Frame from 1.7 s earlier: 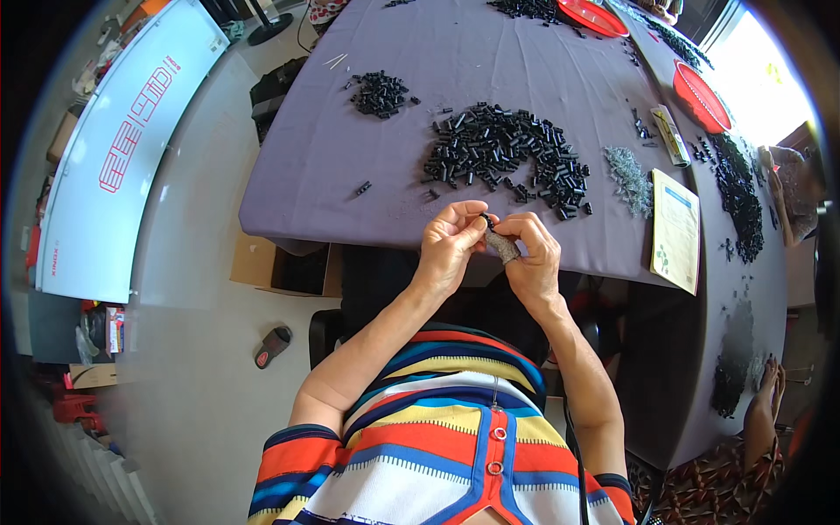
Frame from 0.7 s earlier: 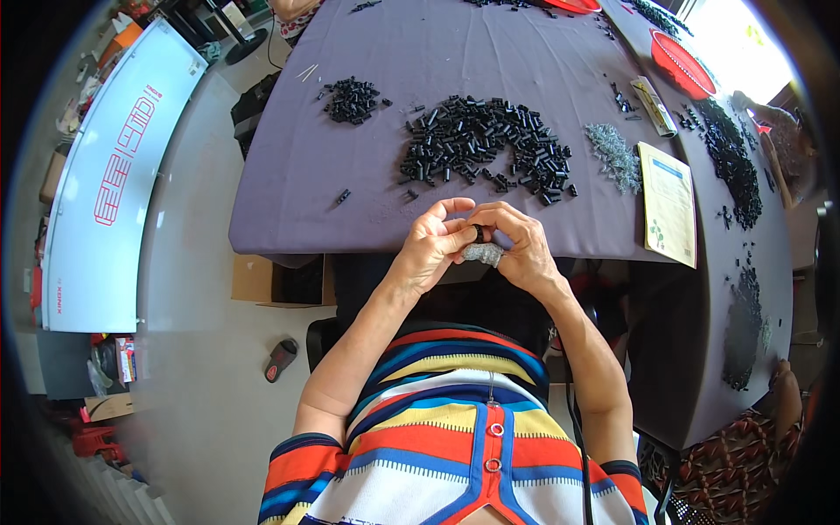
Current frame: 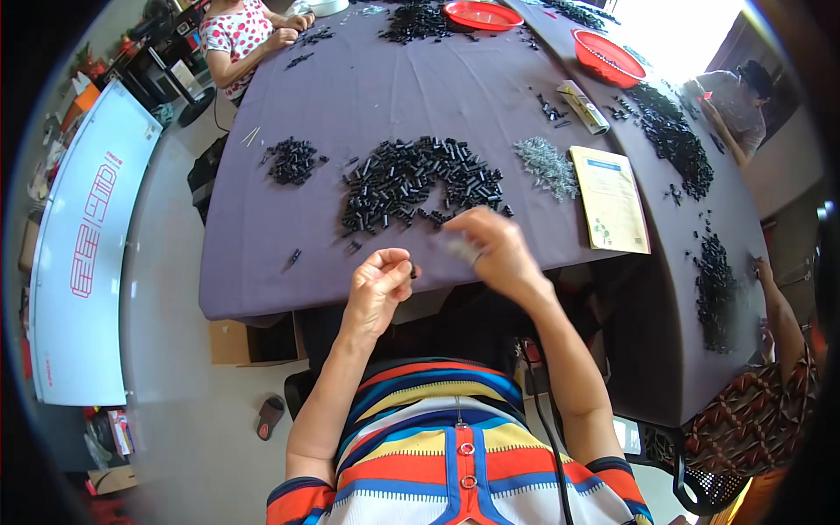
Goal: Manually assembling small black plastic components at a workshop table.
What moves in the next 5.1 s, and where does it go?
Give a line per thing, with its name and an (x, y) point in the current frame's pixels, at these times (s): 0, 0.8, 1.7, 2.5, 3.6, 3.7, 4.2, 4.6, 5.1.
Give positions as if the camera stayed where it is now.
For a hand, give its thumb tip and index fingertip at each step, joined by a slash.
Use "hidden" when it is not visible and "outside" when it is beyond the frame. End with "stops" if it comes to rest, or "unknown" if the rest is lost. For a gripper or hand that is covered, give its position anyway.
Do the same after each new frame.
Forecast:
black plastic cylinder assembly: (413, 272) hidden (307, 253) (307, 255) (297, 253) stops
left hand: (405, 261)/(403, 251) (312, 257)/(311, 251) (307, 255)/(304, 244) (310, 256)/(306, 250) (452, 238)/(454, 230) (496, 239)/(498, 230) (480, 234)/(478, 244) (473, 228)/(472, 238) (425, 248)/(429, 257)
right hand: (458, 242)/(458, 223) (549, 194)/(535, 181) (548, 197)/(532, 184) (538, 194)/(531, 185) (512, 227)/(509, 218) (508, 240)/(506, 230) (500, 234)/(502, 226) (522, 218)/(513, 198) (457, 267)/(439, 253)

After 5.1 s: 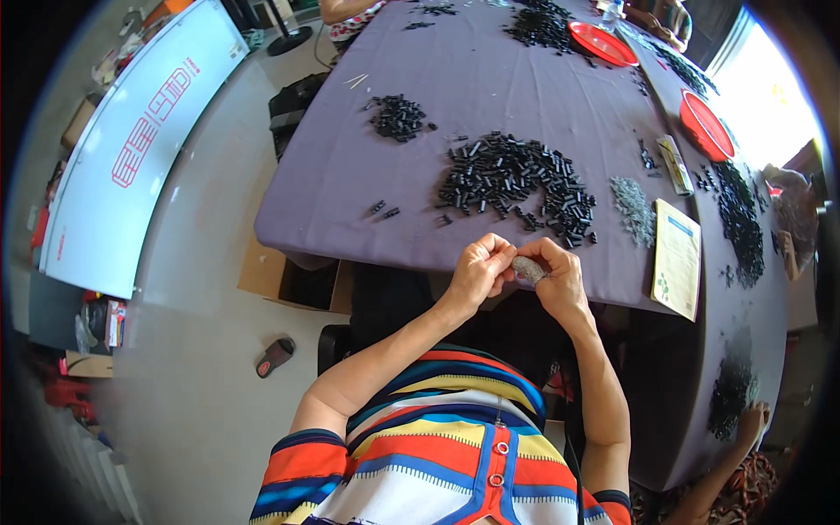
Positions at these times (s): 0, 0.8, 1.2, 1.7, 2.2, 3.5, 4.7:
small black plastic cap: hidden hidden hidden hidden (463, 210) (495, 244) (437, 234)
left hand: (509, 244)/(509, 254) (390, 191)/(386, 184) (442, 200)/(439, 194) (454, 211)/(455, 203) (459, 213)/(460, 208) (499, 247)/(497, 239) (427, 226)/(429, 221)
right hand: (532, 272)/(521, 254) (532, 264)/(533, 253) (531, 265)/(532, 254) (532, 270)/(530, 252) (533, 272)/(530, 252) (521, 276)/(521, 261) (473, 250)/(468, 233)

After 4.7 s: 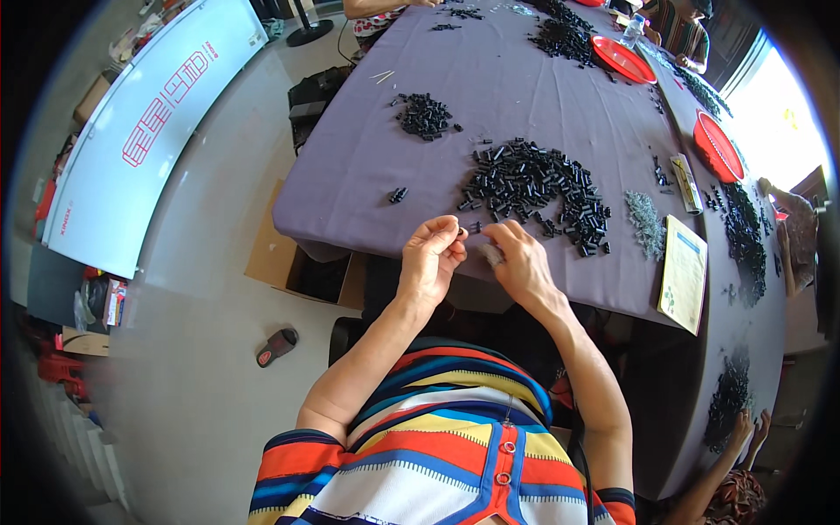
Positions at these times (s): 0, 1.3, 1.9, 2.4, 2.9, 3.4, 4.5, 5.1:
small black plastic cap: (461, 232) (503, 247) (512, 250) (512, 251) (514, 259) (514, 252) (520, 263) (519, 267)
black plastic tube: (476, 228) (520, 253) (519, 259) (516, 256) (518, 261) (520, 255) (519, 270) (519, 273)
left hand: (452, 224)/(453, 219) (498, 238)/(498, 235) (502, 241)/(504, 238) (508, 246)/(510, 242) (510, 250)/(512, 246) (512, 250)/(515, 243) (515, 257)/(513, 237) (518, 262)/(514, 242)
right hand: (494, 251)/(490, 235) (530, 263)/(527, 251) (520, 271)/(523, 256) (521, 274)/(525, 260) (526, 278)/(528, 262) (529, 276)/(532, 257) (512, 283)/(518, 255) (506, 282)/(520, 264)

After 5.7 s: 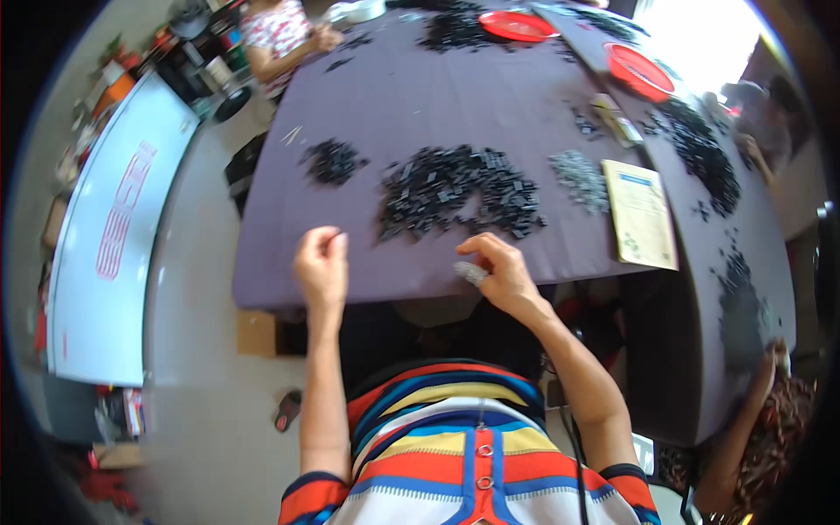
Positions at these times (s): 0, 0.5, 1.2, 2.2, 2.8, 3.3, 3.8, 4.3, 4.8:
small black plastic cap: hidden hidden hidden hidden (405, 242) (449, 267) (453, 271) (397, 241) (404, 244)
left hand: (344, 236)/(338, 235) (335, 240)/(332, 232) (337, 241)/(335, 232) (359, 238)/(356, 232) (406, 247)/(402, 240) (450, 274)/(448, 265) (450, 275)/(453, 264) (398, 246)/(396, 236) (404, 247)/(404, 238)
right hand: (467, 270)/(464, 251) (581, 204)/(579, 198) (585, 204)/(575, 196) (548, 201)/(545, 194) (500, 256)/(486, 239) (478, 277)/(464, 261) (465, 275)/(463, 263) (431, 238)/(423, 228) (443, 247)/(429, 232)

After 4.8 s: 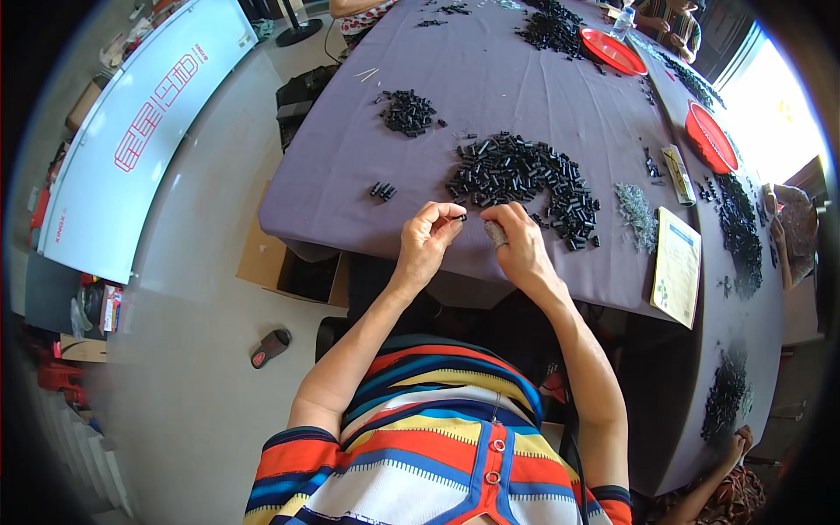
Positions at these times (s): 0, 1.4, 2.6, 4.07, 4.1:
small black plastic cap: (461, 218) (490, 241) (502, 258) hidden hidden
black plastic tube: (484, 218) (497, 250) (502, 266) hidden hidden
left hand: (460, 221)/(463, 212) (489, 245)/(493, 229) (494, 256)/(500, 235) (409, 206)/(414, 199) (409, 204)/(414, 198)
right hand: (498, 234)/(490, 214) (502, 264)/(505, 255) (491, 281)/(500, 257) (625, 244)/(622, 235) (625, 243)/(624, 236)

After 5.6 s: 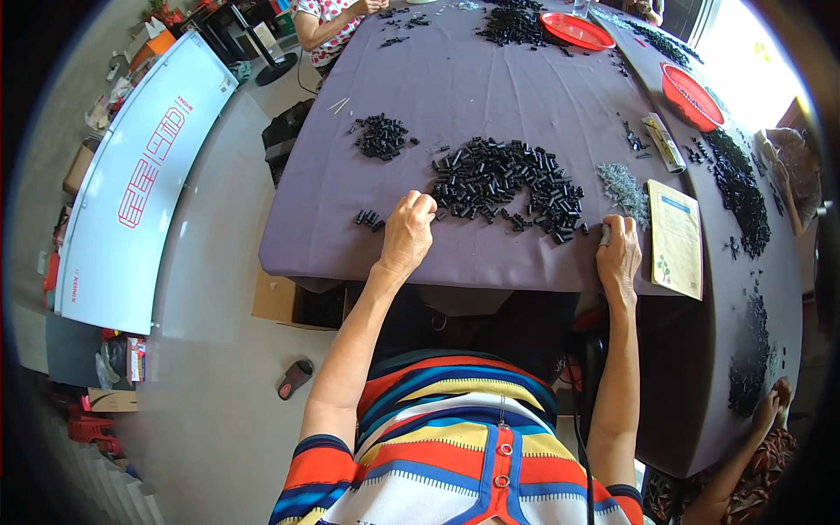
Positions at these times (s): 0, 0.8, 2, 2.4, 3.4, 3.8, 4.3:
small black plastic cap: hidden (492, 262) (470, 245) (421, 221) (486, 248) (497, 244) (492, 243)
black plastic tube: hidden (442, 216) (442, 216) (457, 225) (493, 248) stops
left hand: (432, 214)/(431, 207) (491, 264)/(495, 258) (465, 246)/(469, 239) (419, 224)/(420, 216) (481, 243)/(490, 241) (490, 238)/(495, 233) (488, 243)/(490, 233)
right hand: (612, 236)/(609, 221) (513, 276)/(504, 258) (496, 259)/(497, 247) (443, 230)/(440, 226) (507, 261)/(504, 247) (510, 263)/(513, 251) (514, 269)/(510, 253)

